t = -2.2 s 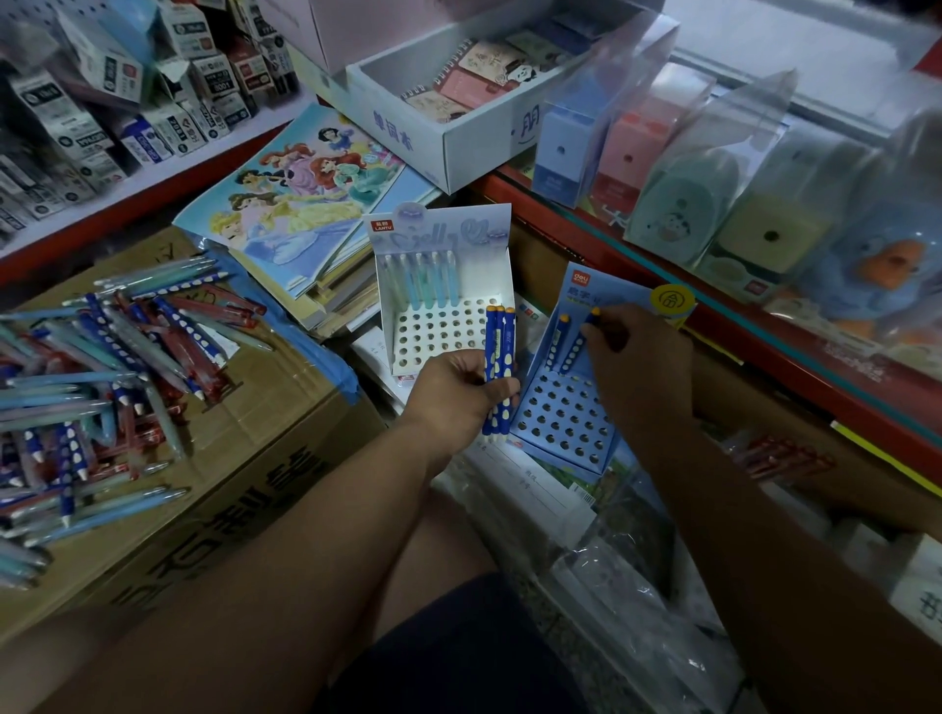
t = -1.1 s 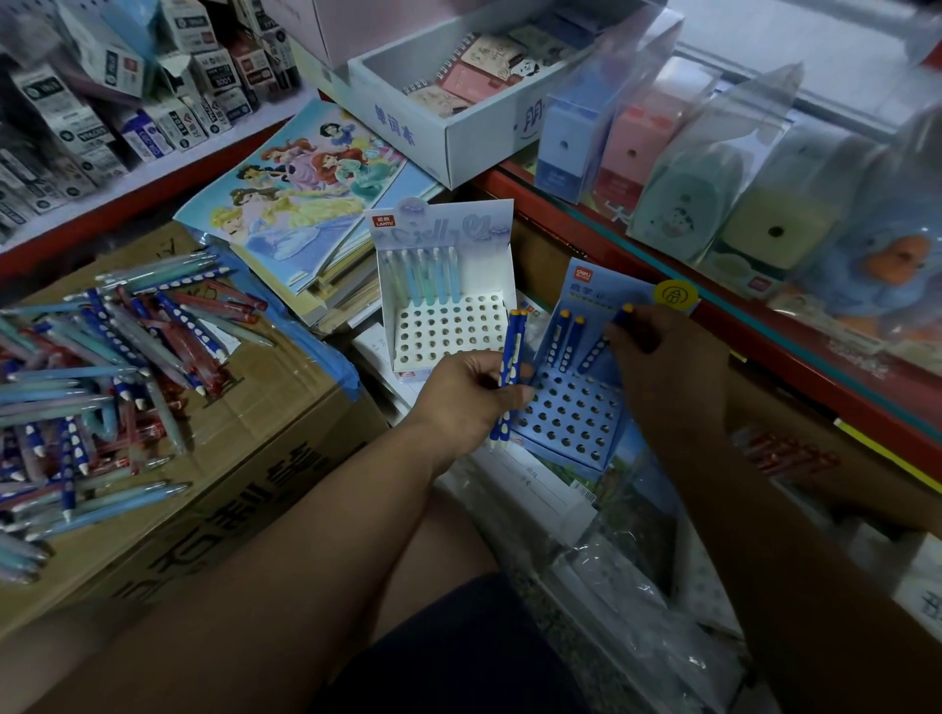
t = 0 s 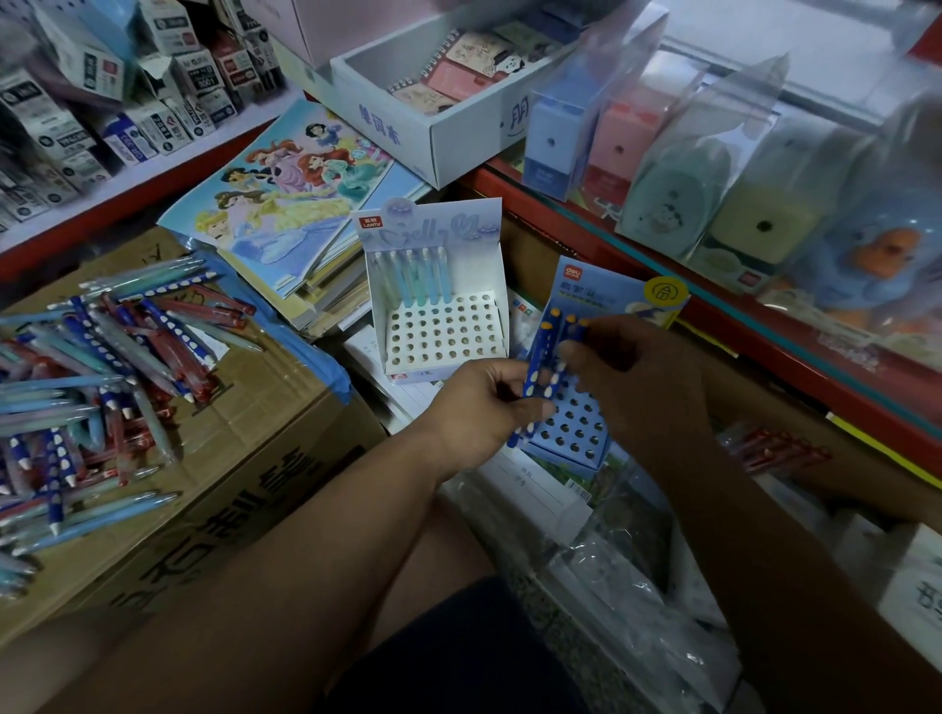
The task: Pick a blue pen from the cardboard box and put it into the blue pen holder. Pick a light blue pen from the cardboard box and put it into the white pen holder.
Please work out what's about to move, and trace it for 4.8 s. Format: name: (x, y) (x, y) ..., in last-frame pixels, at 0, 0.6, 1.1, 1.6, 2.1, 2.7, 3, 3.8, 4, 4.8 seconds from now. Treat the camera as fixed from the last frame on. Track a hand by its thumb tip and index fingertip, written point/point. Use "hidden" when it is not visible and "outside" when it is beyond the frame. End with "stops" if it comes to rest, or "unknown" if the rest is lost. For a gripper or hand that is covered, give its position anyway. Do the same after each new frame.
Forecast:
dark blue pen with orange cap: (556, 375) (608, 341) (596, 353) (597, 351) (598, 350) (598, 350) (598, 350) (598, 350) (598, 350) hidden
dark blue pen with orange cap: (533, 374) (522, 364) (524, 366) (554, 375) (627, 350) (617, 347) (611, 359) (593, 362) (593, 362) hidden
left hand: (546, 408)/(559, 393) (531, 396)/(509, 382) (530, 397)/(511, 386) (551, 403)/(551, 385) (536, 393)/(530, 360) (515, 393)/(533, 363) (511, 393)/(528, 365) (264, 367)/(265, 362) (102, 421)/(114, 424) outside
right hand: (563, 343)/(571, 338) (618, 322)/(624, 312) (603, 341)/(604, 339) (560, 363)/(568, 353) (638, 338)/(636, 338) (617, 334)/(631, 329) (605, 344)/(625, 346) (357, 380)/(366, 364) (216, 409)/(215, 393) (101, 381)/(103, 374)

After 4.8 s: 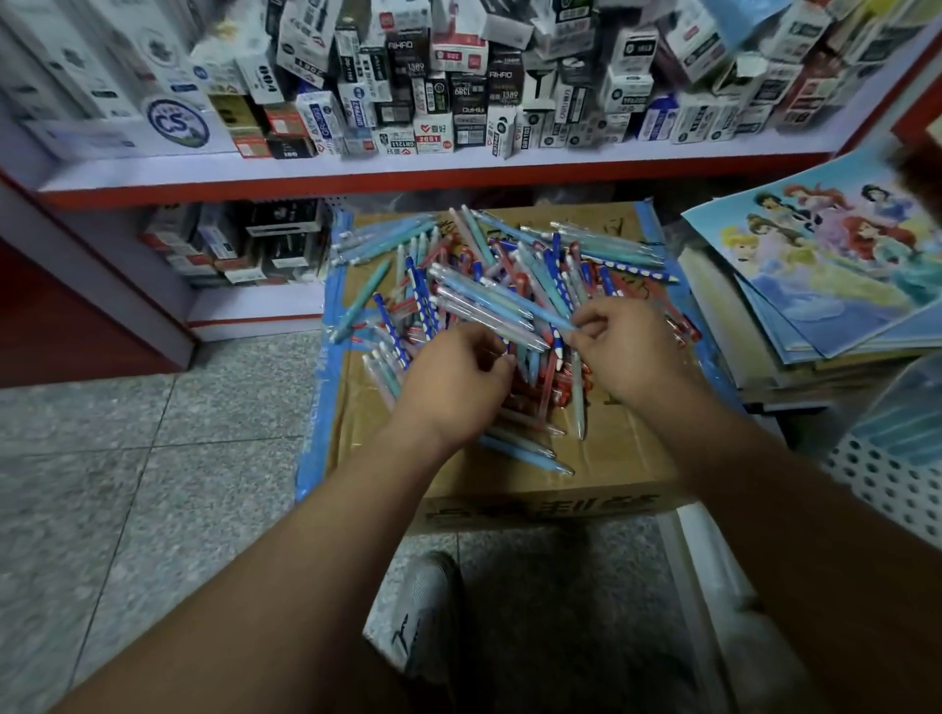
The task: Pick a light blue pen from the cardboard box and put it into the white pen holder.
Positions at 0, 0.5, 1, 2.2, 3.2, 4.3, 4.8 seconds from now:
light blue pen: (527, 305) (438, 300) (429, 337) (428, 329) (419, 326) (406, 325) (398, 330)
pale translucent pen: hidden hidden (475, 289) (447, 330) (435, 326) (423, 323) (414, 326)
pale lilac translucent pen: (489, 319) (489, 319) (489, 319) (488, 312) (446, 324) (433, 321) (427, 324)
pale clear pen: hidden hidden hidden hidden (477, 292) (441, 316) (438, 318)
left hand: (509, 352)/(504, 358) (458, 317)/(469, 324) (450, 352)/(453, 344) (452, 343)/(459, 340) (454, 339)/(462, 340) (448, 327)/(456, 325) (446, 340)/(450, 333)
right hand: (570, 330)/(571, 324) (488, 346)/(490, 337) (511, 342)/(515, 328) (514, 336)/(523, 327) (459, 354)/(461, 357) (474, 348)/(471, 344) (488, 299)/(490, 282)

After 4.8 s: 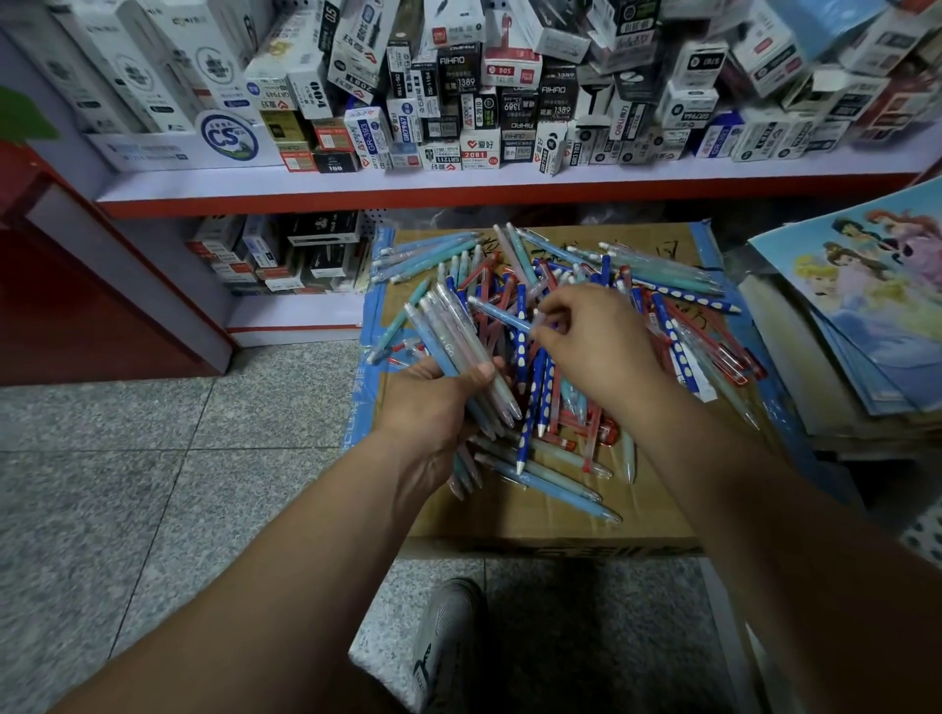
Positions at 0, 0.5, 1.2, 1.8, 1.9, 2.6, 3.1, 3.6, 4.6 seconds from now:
light blue pen: (442, 361) (485, 341) outside outside outside outside outside outside outside
pale translucent pen: (456, 353) (501, 339) hidden hidden hidden hidden hidden hidden hidden
pale lilac translucent pen: (469, 350) (514, 336) hidden hidden hidden hidden hidden hidden outside
pale clear pen: (481, 346) (528, 335) outside outside outside outside outside outside outside
light blue pen: (506, 317) (561, 274) outside outside outside outside outside stops
left hand: (489, 370)/(493, 361) (537, 360)/(547, 352) outside outside outside outside outside outside outside
right hand: (534, 326)/(536, 308) (572, 318)/(571, 287) outside outside outside outside outside outside outside

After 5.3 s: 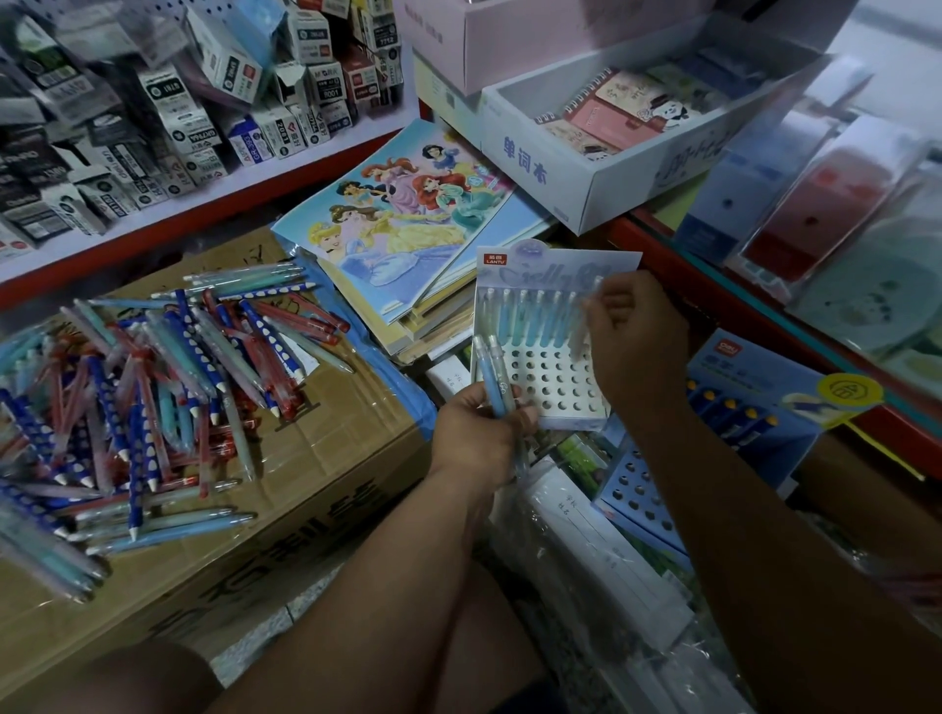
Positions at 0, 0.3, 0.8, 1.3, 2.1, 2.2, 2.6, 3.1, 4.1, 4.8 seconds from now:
light blue pen: (492, 384) (496, 383) (496, 383) (496, 382) (458, 383) (455, 381) (466, 374) (492, 370) (506, 326) hidden
pale translucent pen: (503, 380) (506, 379) (505, 377) (508, 376) (521, 300) (511, 302) (491, 324) hidden hidden hidden
left hand: (538, 411)/(532, 394) (539, 410)/(533, 392) (539, 411)/(533, 392) (536, 407)/(534, 387) (495, 409)/(487, 397) (490, 408)/(478, 397) (486, 404)/(477, 395) (496, 406)/(496, 392) (474, 406)/(478, 344) (390, 372)/(394, 371)
right hand: (590, 295)/(600, 294) (609, 299)/(617, 295) (610, 306)/(607, 307) (561, 320)/(576, 312) (527, 291)/(526, 299) (517, 294)/(516, 299) (495, 321)/(498, 333) (528, 319)/(511, 333) (510, 310)/(515, 317) (443, 363)/(448, 366)

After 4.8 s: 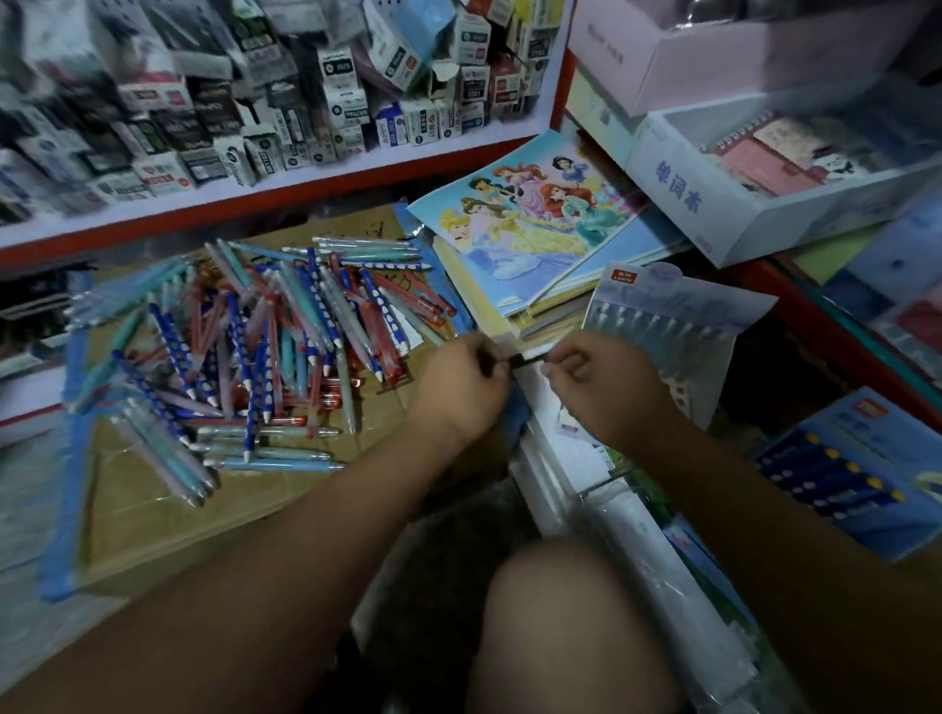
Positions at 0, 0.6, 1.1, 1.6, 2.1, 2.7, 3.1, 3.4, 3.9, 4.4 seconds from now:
pale grey translucent pen: (419, 324) (412, 321) (281, 317) (208, 345) (205, 343) (213, 340) (207, 340) (198, 345) (204, 343) (220, 346)
light teal pen: hidden hidden hidden (282, 297) (280, 298) (277, 289) (214, 335) (208, 338) (216, 337) (230, 339)
pale pink translucent pen: hidden hidden hidden hidden hidden hidden hidden (269, 307) (278, 310) (250, 296)
left hand: (499, 361)/(503, 361) (277, 337)/(283, 354) (289, 325)/(300, 338) (217, 342)/(228, 338) (212, 338)/(222, 335) (219, 338)/(233, 337) (225, 336)/(228, 331) (221, 342)/(222, 340) (222, 342)/(228, 338) (236, 340)/(241, 338)
right hand: (550, 363)/(554, 367) (425, 336)/(437, 332) (315, 356)/(310, 357) (295, 328)/(322, 313) (284, 331)/(312, 321) (306, 314)/(317, 330) (257, 375)/(263, 378) (275, 337)/(293, 330) (287, 341)/(304, 334) (287, 328)/(279, 324)

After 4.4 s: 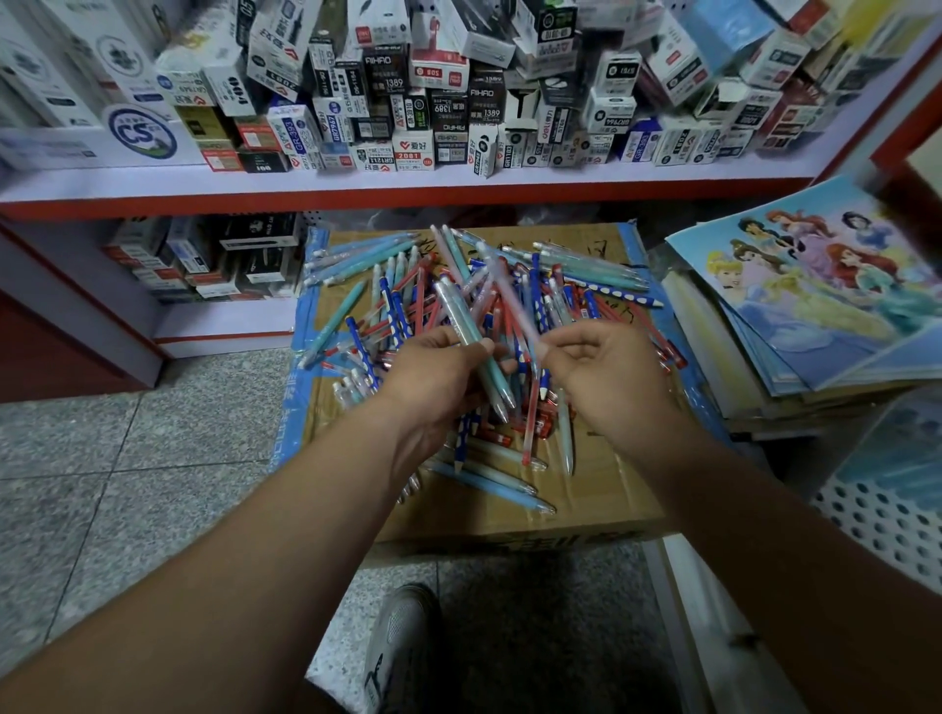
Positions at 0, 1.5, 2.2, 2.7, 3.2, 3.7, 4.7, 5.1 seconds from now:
pale grey translucent pen: (471, 349) (509, 383) (488, 373) (486, 366) (516, 364) (720, 413) (825, 441) (849, 453)
light teal pen: (483, 345) (522, 380) (504, 369) (502, 362) (533, 360) (745, 413) (857, 446) (881, 458)
pale pink translucent pen: (517, 306) (532, 377) (515, 362) (512, 357) (544, 355) (758, 412) (866, 447) (889, 459)
pale grey-green translucent pen: (565, 427) (549, 372) (530, 366) (527, 360) (560, 356) (784, 420) (889, 455) (913, 467)
pale blue translucent pen: hidden (575, 328) (578, 339) (575, 342) (601, 308) outside (941, 480) hidden
left hand: (488, 347)/(491, 346) (544, 391)/(546, 391) (531, 380)/(529, 379) (528, 375)/(525, 372) (559, 372)/(560, 366) (772, 434)/(774, 423) (881, 474)/(866, 458) (898, 493)/(898, 473)
right hand: (543, 349)/(536, 342) (545, 404)/(554, 393) (576, 348)/(585, 348) (564, 356)/(587, 361) (590, 341)/(594, 318) outside (920, 482)/(906, 499) outside

